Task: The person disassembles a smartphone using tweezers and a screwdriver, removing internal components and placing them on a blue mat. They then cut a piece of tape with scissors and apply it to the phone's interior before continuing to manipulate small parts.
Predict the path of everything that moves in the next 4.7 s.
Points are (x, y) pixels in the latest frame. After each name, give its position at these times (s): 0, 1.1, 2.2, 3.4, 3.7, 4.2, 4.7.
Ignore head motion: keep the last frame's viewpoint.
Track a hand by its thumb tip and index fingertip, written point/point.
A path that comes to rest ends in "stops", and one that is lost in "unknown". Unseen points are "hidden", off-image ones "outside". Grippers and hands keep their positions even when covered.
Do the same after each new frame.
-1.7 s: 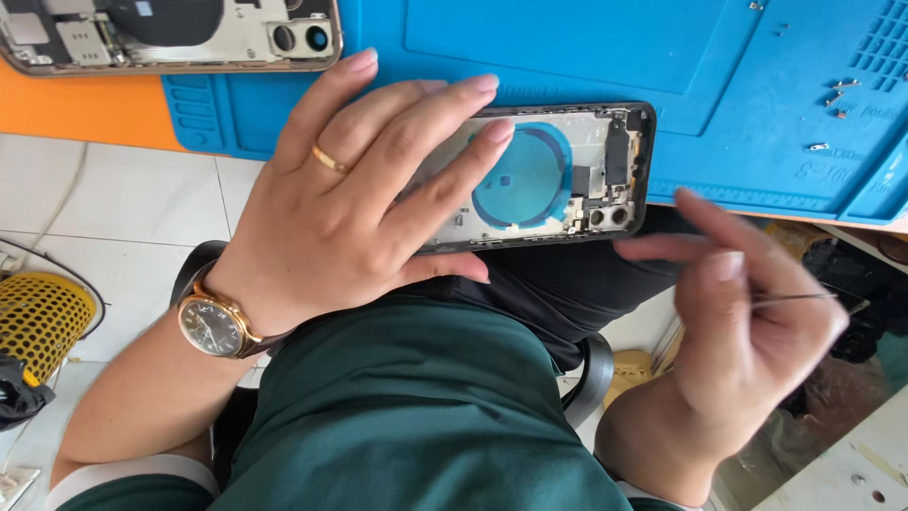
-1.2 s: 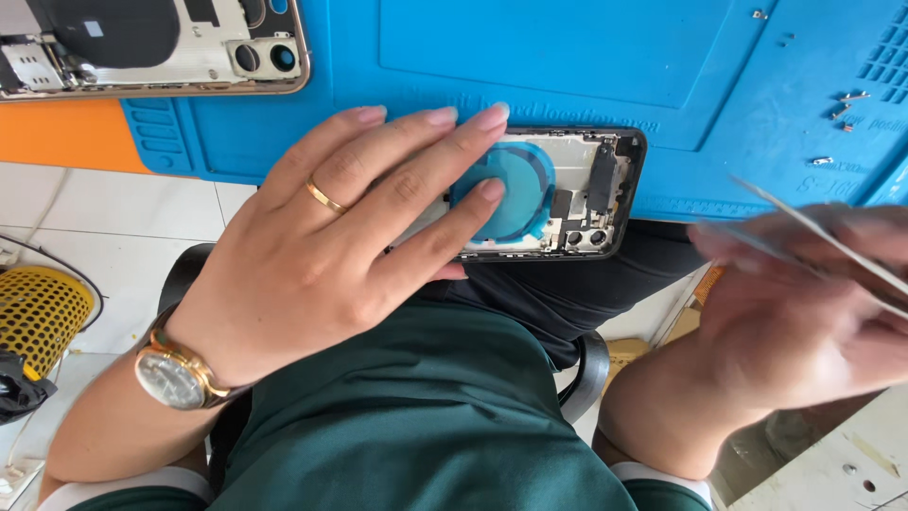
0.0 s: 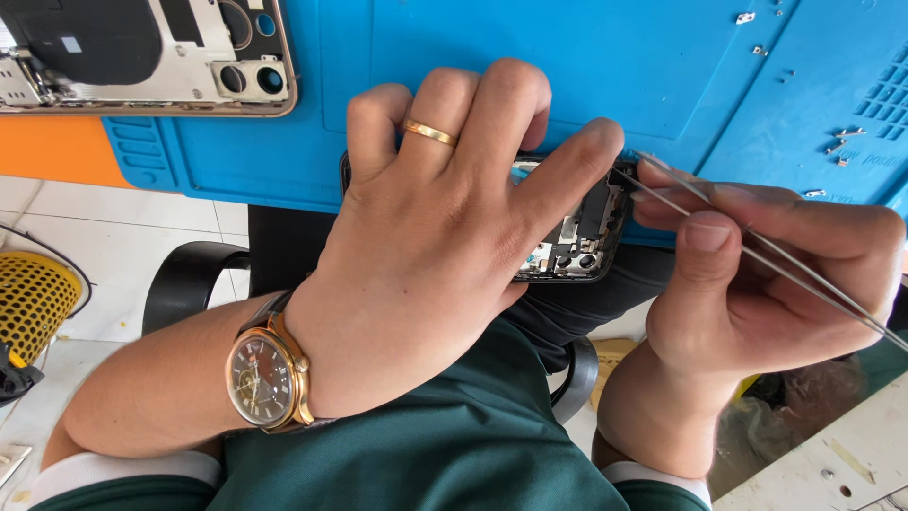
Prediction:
metal tweezers: (773, 258) (776, 223) (760, 250) (770, 284) (778, 291) (779, 291) (799, 339)
black flex cable assembly: (594, 207) (594, 207) (594, 207) (594, 207) (588, 207) (585, 210) (595, 233)
left hand: (490, 234)/(585, 144) (479, 158)/(562, 147) (512, 135)/(546, 153) (515, 131)/(555, 146) (510, 134)/(551, 150) (522, 137)/(553, 148) (529, 137)/(545, 146)
right hand: (709, 215)/(741, 198) (692, 175)/(701, 171) (671, 204)/(724, 193) (695, 257)/(727, 233) (673, 243)/(718, 228) (684, 253)/(717, 236) (729, 311)/(758, 285)

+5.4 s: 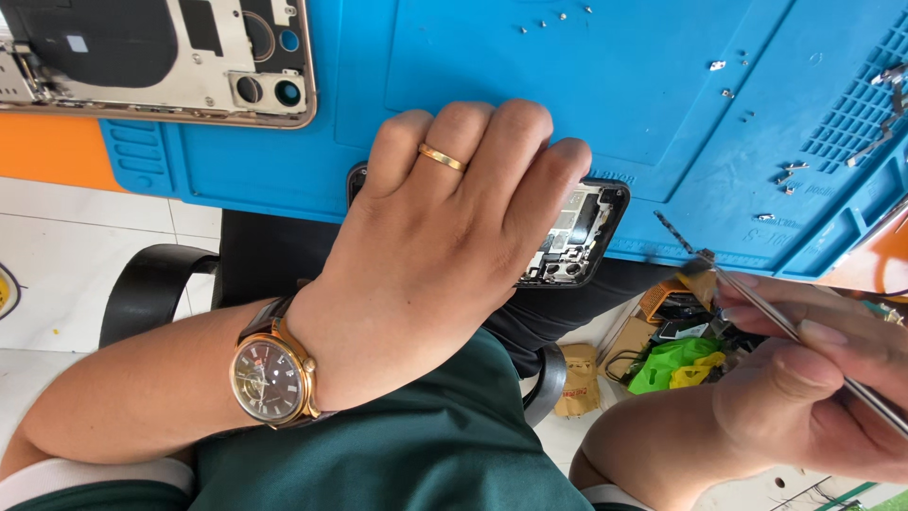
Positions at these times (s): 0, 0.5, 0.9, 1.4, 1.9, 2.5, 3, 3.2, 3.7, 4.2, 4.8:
dark phone housing with blue film: (550, 241) (549, 239) (545, 239) (548, 240) (475, 305) (474, 403) (476, 416) (477, 415) (475, 391) (509, 385) (480, 350)
metal tweezers: (816, 352) (820, 309) (813, 277) (805, 428) (620, 353) (629, 328) (648, 371) (660, 381) (661, 347) (613, 302) (573, 263)
black flex cable assembly: (691, 261) (686, 245) (681, 225) (694, 224) stops
left hand: (542, 158)/(540, 178) (529, 156)/(538, 176) (517, 161)/(540, 173) (528, 156)/(535, 171) (493, 340)/(540, 268) (471, 362)/(541, 315) (452, 332)/(534, 366) (448, 329)/(517, 363) (440, 321)/(554, 345) (468, 479)/(555, 319) (431, 447)/(501, 284)
right hand: (814, 375)/(822, 333) (814, 320)/(823, 288) (787, 261)/(806, 243) (830, 438)/(780, 397) (582, 360)/(548, 355) (600, 352)/(586, 378) (657, 443)/(583, 408) (660, 467)/(585, 413) (665, 390)/(586, 382) (619, 337)/(559, 348) (572, 295)/(520, 306)

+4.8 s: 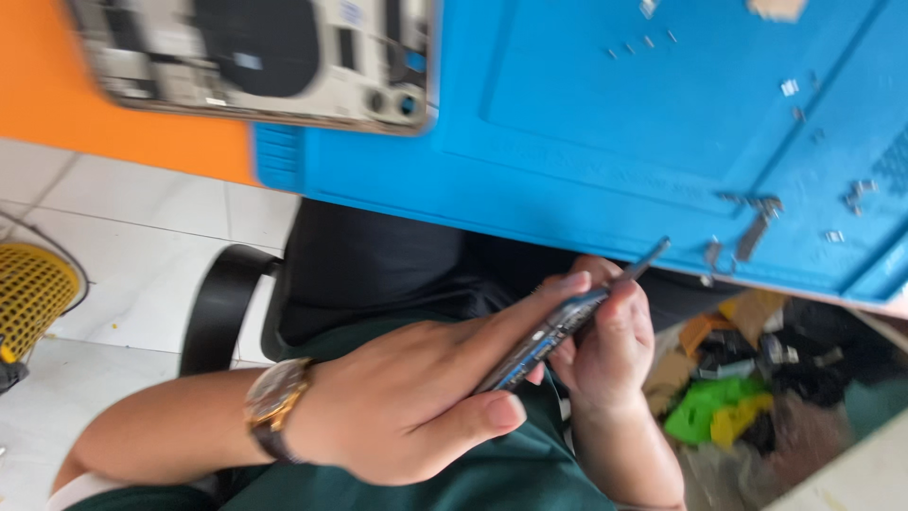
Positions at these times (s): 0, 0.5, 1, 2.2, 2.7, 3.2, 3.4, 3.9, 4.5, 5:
dark phone housing with blue film: (542, 343) (464, 339) (481, 317) (462, 305) (464, 304) (466, 305) (468, 305) (463, 304) (438, 304) outside
metal tweezers: (630, 274) (658, 307) (699, 355) (577, 345) (574, 345) (570, 347) (572, 348) (578, 347) (606, 372) (455, 263)
gold phone housing with black coil: (258, 40) (258, 40) (258, 40) (258, 40) (258, 40) (258, 40) (258, 40) (258, 40) (258, 40) (304, 38)
left hand: (513, 407)/(567, 282) (428, 297)/(538, 266) (452, 279)/(513, 291) (450, 273)/(492, 351) (450, 272)/(497, 344) (453, 272)/(502, 333) (451, 272)/(502, 331) (449, 271)/(498, 337) (431, 334)/(461, 363) (38, 232)/outside
right hand: (629, 301)/(573, 313) (632, 331)/(590, 334) (646, 362)/(714, 331) (541, 330)/(577, 318) (537, 327)/(573, 315) (534, 328)/(569, 316) (539, 333)/(577, 324) (546, 332)/(583, 320) (570, 384)/(634, 366) (427, 211)/(441, 200)

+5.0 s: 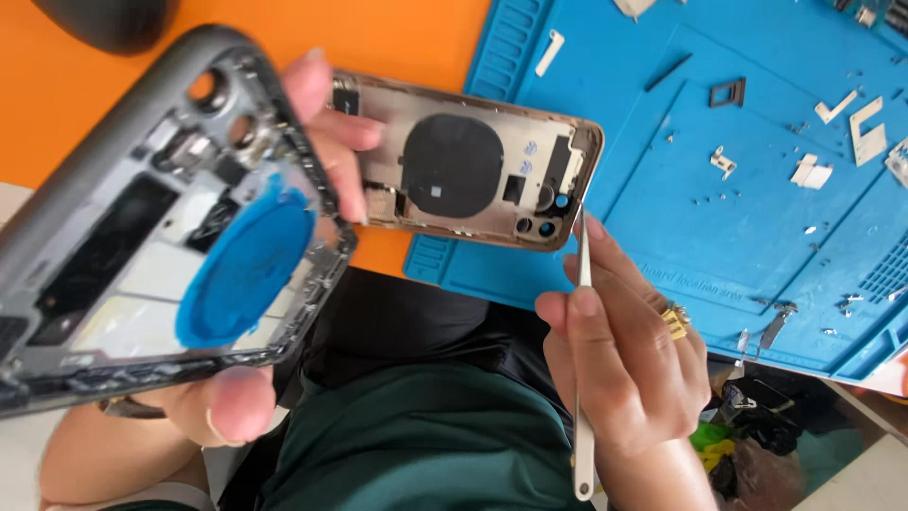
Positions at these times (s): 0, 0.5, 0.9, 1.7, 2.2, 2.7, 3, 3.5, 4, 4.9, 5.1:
dark phone housing with blue film: (191, 248) (187, 249) (221, 191) (584, 129) (558, 112) (556, 124) (575, 122) (540, 94) (541, 96) (537, 87) (536, 91)
metal tweezers: (583, 355) (580, 316) (559, 307) (567, 334) (585, 321) (572, 325) (569, 331) (603, 303) (631, 307) (636, 318) (637, 317)
gold phone housing with black coil: (454, 165) (459, 209) (469, 189) hidden hidden hidden hidden hidden hidden hidden hidden
left hand: (230, 323)/(329, 83) (225, 188)/(342, 116) (71, 288)/(288, 164) (545, 247)/(608, 60) (499, 222)/(592, 60) (508, 246)/(587, 50) (525, 237)/(592, 44) (487, 217)/(560, 28) (474, 221)/(560, 26) (448, 190)/(561, 15) (457, 196)/(561, 15)
right hand: (549, 308)/(573, 305) (558, 266)/(572, 262) (536, 248)/(553, 242) (524, 263)/(558, 262) (551, 268)/(578, 261) (545, 258)/(561, 257) (540, 282)/(561, 270) (564, 253)/(593, 247) (594, 242)/(616, 244) (601, 251)/(622, 243) (602, 251)/(624, 247)

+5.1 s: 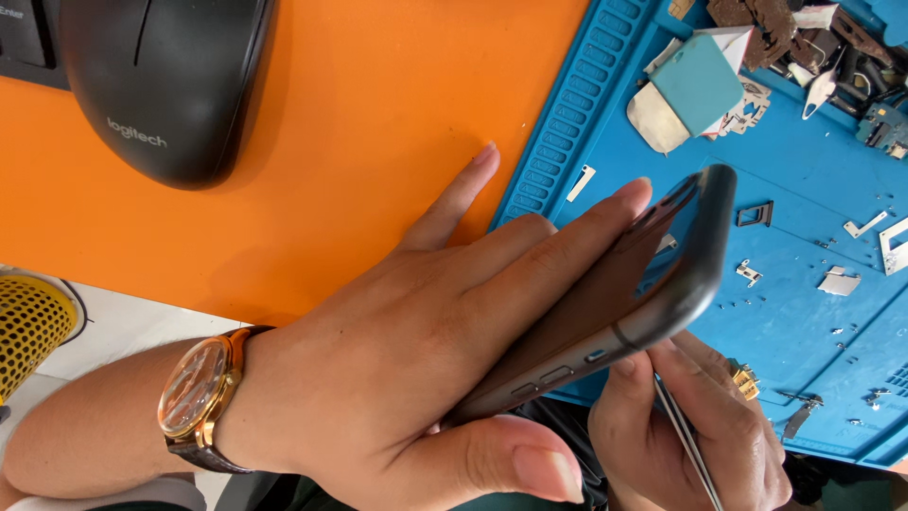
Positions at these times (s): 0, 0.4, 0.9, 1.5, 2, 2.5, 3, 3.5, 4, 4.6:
dark phone housing with blue film: (610, 305) (612, 308) (612, 308) (614, 310) (621, 314) (615, 311) (615, 313) (618, 312) (636, 326) (636, 327)
metal tweezers: (678, 423) (678, 428) (683, 426) (729, 422) (717, 428) (729, 429) (720, 437) stops
left hand: (556, 469)/(623, 190) (551, 471)/(626, 192) (548, 465)/(623, 198) (555, 472)/(625, 195) (563, 471)/(628, 202) (559, 474)/(624, 203) (559, 470)/(624, 203) (563, 475)/(626, 205) (578, 478)/(635, 207) (578, 474)/(636, 212)
right hand: (643, 353)/(664, 345) (643, 357)/(663, 349) (647, 361)/(658, 348) (663, 344)/(690, 345) (649, 365)/(672, 360) (654, 352)/(683, 344) (651, 369)/(682, 354) (650, 368)/(679, 355) (661, 349)/(668, 360) (651, 365)/(674, 366)

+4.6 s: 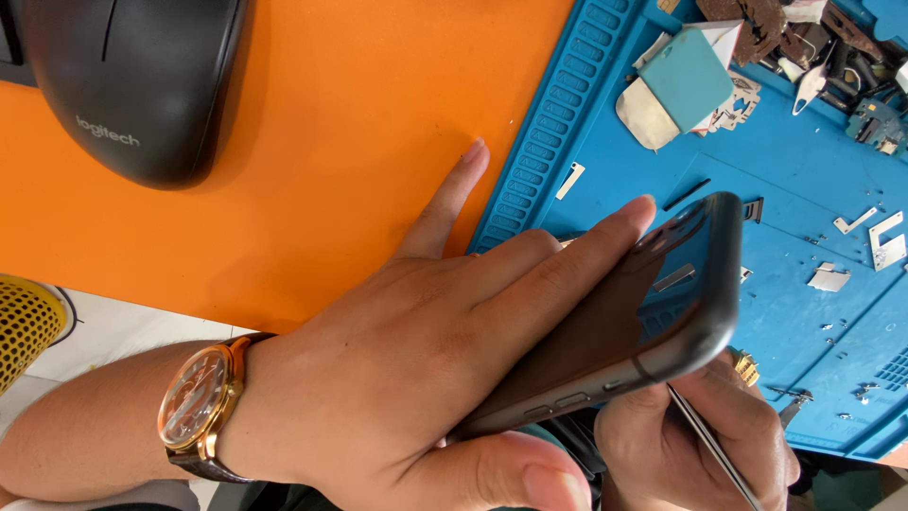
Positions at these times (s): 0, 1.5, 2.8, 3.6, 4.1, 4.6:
dark phone housing with blue film: (621, 326) (620, 323) outside (546, 396) (609, 484) (593, 471)
metal tweezers: (705, 433) (706, 438) outside (669, 446) (655, 397) outside
left hand: (562, 480)/(623, 209) (562, 483)/(623, 205) outside/(677, 488) (484, 397)/(512, 365) (602, 507)/outside (577, 471)/outside
right hand: (642, 362)/(665, 362) (646, 363)/(671, 356) outside (594, 340)/(596, 324) (599, 365)/(568, 360) outside

